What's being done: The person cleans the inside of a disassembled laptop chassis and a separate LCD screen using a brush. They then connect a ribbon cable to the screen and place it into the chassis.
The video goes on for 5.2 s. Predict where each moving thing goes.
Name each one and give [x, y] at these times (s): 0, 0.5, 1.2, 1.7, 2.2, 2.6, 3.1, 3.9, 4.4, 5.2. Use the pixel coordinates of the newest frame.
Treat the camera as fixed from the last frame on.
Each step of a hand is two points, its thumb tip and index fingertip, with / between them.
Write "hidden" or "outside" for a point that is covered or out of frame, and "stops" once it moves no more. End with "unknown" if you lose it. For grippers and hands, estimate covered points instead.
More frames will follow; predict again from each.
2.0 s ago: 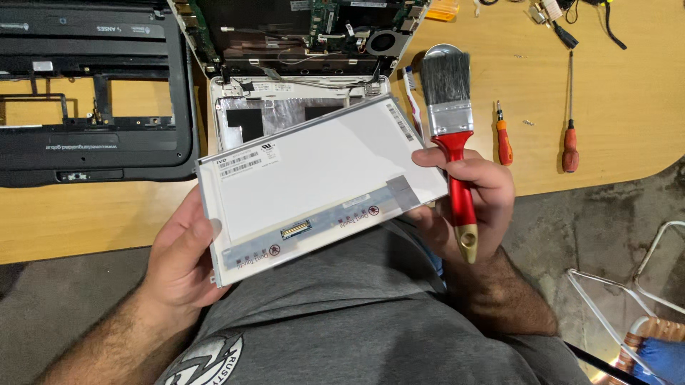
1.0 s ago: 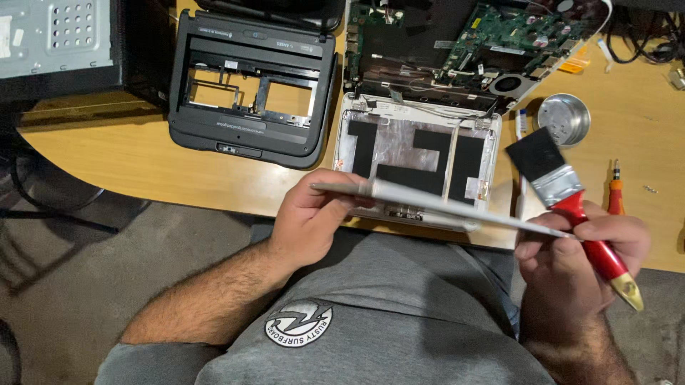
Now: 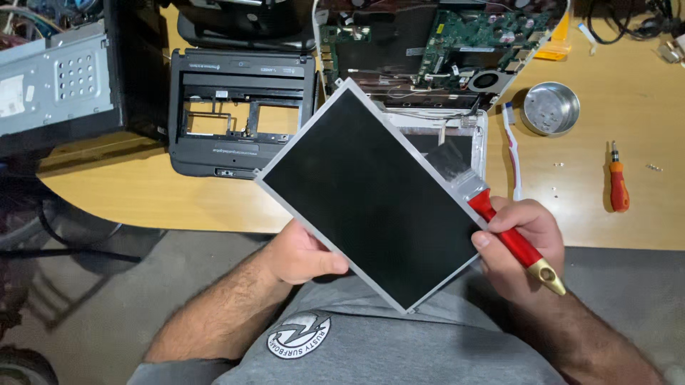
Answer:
LCD screen panel: [375, 196] [383, 201] [374, 192] [372, 201] [370, 200] [372, 202] [359, 175] [359, 175] [358, 178] [353, 179]
red-handled paintbrush: [490, 214] [508, 221] [553, 257] [488, 247] [502, 252] [497, 246] [549, 291] [505, 279] [615, 229] [552, 256]
left hand: [350, 272]/[363, 249] [362, 265]/[366, 271] [358, 253]/[366, 248] [360, 263]/[369, 254] [357, 267]/[361, 271] [360, 265]/[363, 266] [354, 244]/[361, 225] [357, 245]/[363, 218] [351, 247]/[357, 230] [349, 251]/[350, 239]
right hand: [479, 242]/[493, 232] [506, 241]/[494, 214] [557, 289]/[526, 268] [472, 251]/[473, 246] [487, 254]/[482, 251] [494, 248]/[488, 257] [551, 314]/[533, 304] [507, 295]/[491, 295] [630, 261]/[608, 229] [545, 272]/[533, 261]

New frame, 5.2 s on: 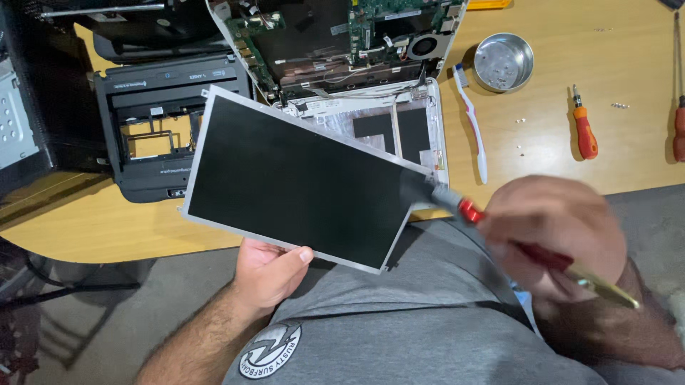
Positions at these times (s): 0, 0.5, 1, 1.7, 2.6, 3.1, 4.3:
LCD screen panel: [302, 180] [297, 178] [296, 176] [292, 177] [303, 168] [315, 173] [344, 187]
red-handled paintbrush: [503, 232] [512, 219] [546, 218] [493, 227] [446, 266] [437, 273] [335, 219]
left hand: [312, 255]/[309, 243] [309, 254]/[307, 236] [307, 252]/[304, 231] [307, 251]/[305, 245] [320, 249]/[332, 242] [330, 255]/[334, 247] [352, 272]/[343, 275]
right hand: [498, 250]/[485, 241] [500, 224]/[494, 228] [534, 234]/[544, 227] [485, 241]/[472, 239] [430, 268]/[422, 272] [413, 272]/[409, 281] [332, 247]/[321, 221]

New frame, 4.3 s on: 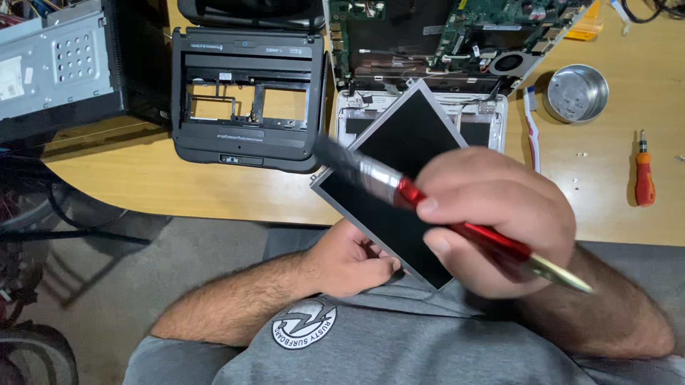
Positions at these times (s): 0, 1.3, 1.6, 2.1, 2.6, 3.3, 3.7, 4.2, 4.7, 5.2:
LCD screen panel: [405, 184] [406, 183] [406, 183] [407, 186] [403, 188] [403, 193] [382, 177] [373, 165] [386, 182] [403, 182]
red-handled paintbrush: [439, 209] [467, 178] [448, 204] [499, 159] [474, 184] [460, 197] [496, 225] [496, 235] [443, 182] [519, 189]
left hand: [396, 267]/[390, 269] [393, 263]/[389, 266] [396, 264]/[389, 268] [394, 264]/[388, 272] [393, 267]/[388, 271] [396, 270]/[391, 275] [385, 259]/[381, 266] [377, 247]/[379, 256] [389, 260]/[391, 262] [398, 263]/[395, 271]
right hand: [430, 236]/[423, 208] [440, 192]/[445, 187] [428, 213]/[425, 210] [468, 158]/[477, 155] [466, 187]/[455, 184] [454, 201]/[442, 193] [497, 219]/[477, 223] [487, 236]/[477, 235] [440, 190]/[433, 187] [512, 204]/[504, 203]

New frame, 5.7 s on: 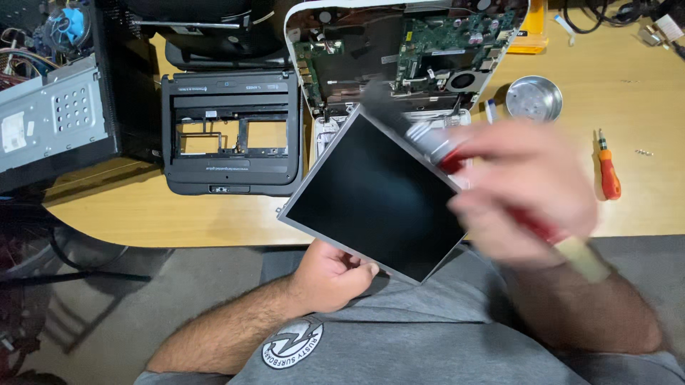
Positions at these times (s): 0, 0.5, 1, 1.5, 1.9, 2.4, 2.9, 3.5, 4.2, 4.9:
LCD screen panel: [375, 196] [352, 188] [308, 167] [311, 169] [314, 169] [319, 171] [311, 173] [315, 171] [336, 169] [323, 180]
red-handled paintbrush: [476, 182] [443, 224] [511, 235] [487, 244] [541, 229] [527, 219] [490, 222] [522, 209] [470, 266] outside
left hand: [375, 268]/[359, 283] [360, 260]/[348, 274] [331, 241]/[324, 225] [332, 243]/[328, 231] [332, 246]/[329, 244] [335, 251]/[331, 240] [333, 248]/[333, 250] [334, 248]/[332, 244] [349, 249]/[351, 239] [332, 258]/[330, 235]
right hand: [462, 198]/[458, 168] [444, 223]/[431, 217] [479, 260]/[502, 256] [460, 269]/[505, 275] [521, 260]/[537, 276] [508, 239]/[508, 222] [497, 231]/[474, 241] [510, 224]/[500, 211] [456, 276]/[445, 277] outside

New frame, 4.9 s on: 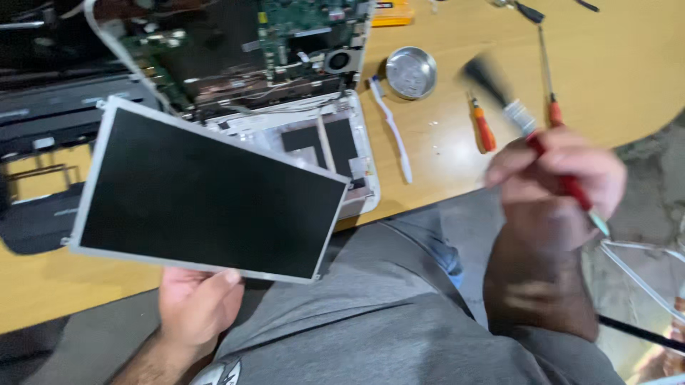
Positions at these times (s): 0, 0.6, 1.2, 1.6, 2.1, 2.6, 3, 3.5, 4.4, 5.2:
LCD screen panel: [205, 195] [235, 193] [243, 187] [238, 190] [252, 185] [257, 190] [294, 252] [266, 256] [280, 202] [424, 110]
red-handled paintbrush: [537, 144] [532, 99] [486, 88] [455, 83] [441, 87] stops
left hand: [239, 277]/[229, 254] [259, 274]/[251, 251] [263, 269]/[260, 257] [262, 272]/[255, 255] [264, 262]/[260, 242] [259, 261]/[262, 242] [235, 249]/[226, 203] [182, 281]/[190, 222] [260, 245]/[267, 237] [199, 183]/[195, 157]
right hand: [561, 211]/[555, 166] [542, 133]/[544, 117] [491, 121]/[495, 111] [459, 128]/[460, 114] [446, 144]/[448, 133] [373, 203]/[367, 183] [396, 239]/[401, 234] [373, 243]/[381, 239] [367, 308]/[351, 225] [451, 189]/[444, 170]

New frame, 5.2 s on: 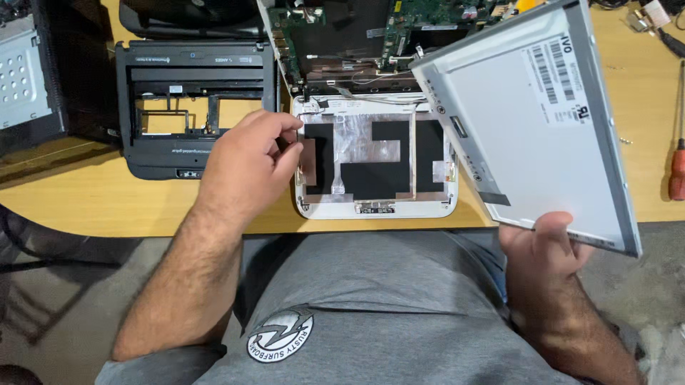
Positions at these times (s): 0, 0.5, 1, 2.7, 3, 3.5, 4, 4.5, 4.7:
LCD screen panel: [530, 128] [502, 136] [511, 127] [535, 116] [511, 139] [519, 144] [521, 141] [509, 140] [504, 142]
display ribbon cable: [356, 97] [356, 97] [362, 102] [404, 122] [410, 124] [414, 122] [411, 123] stops
left hand: [298, 153]/[300, 129] [335, 112]/[337, 73] [343, 116]/[356, 108] [410, 129]/[398, 121] [418, 134]/[408, 123] [415, 133]/[394, 124] [411, 131]/[398, 122] [407, 128]/[394, 122] [408, 127]/[393, 121]
right hand: [540, 217]/[535, 196] [528, 212]/[587, 157] [547, 197]/[544, 183] [549, 213]/[544, 172] [499, 221]/[519, 220] [533, 235]/[538, 210] [500, 228]/[496, 203] [499, 218]/[506, 223] [499, 217]/[509, 221]

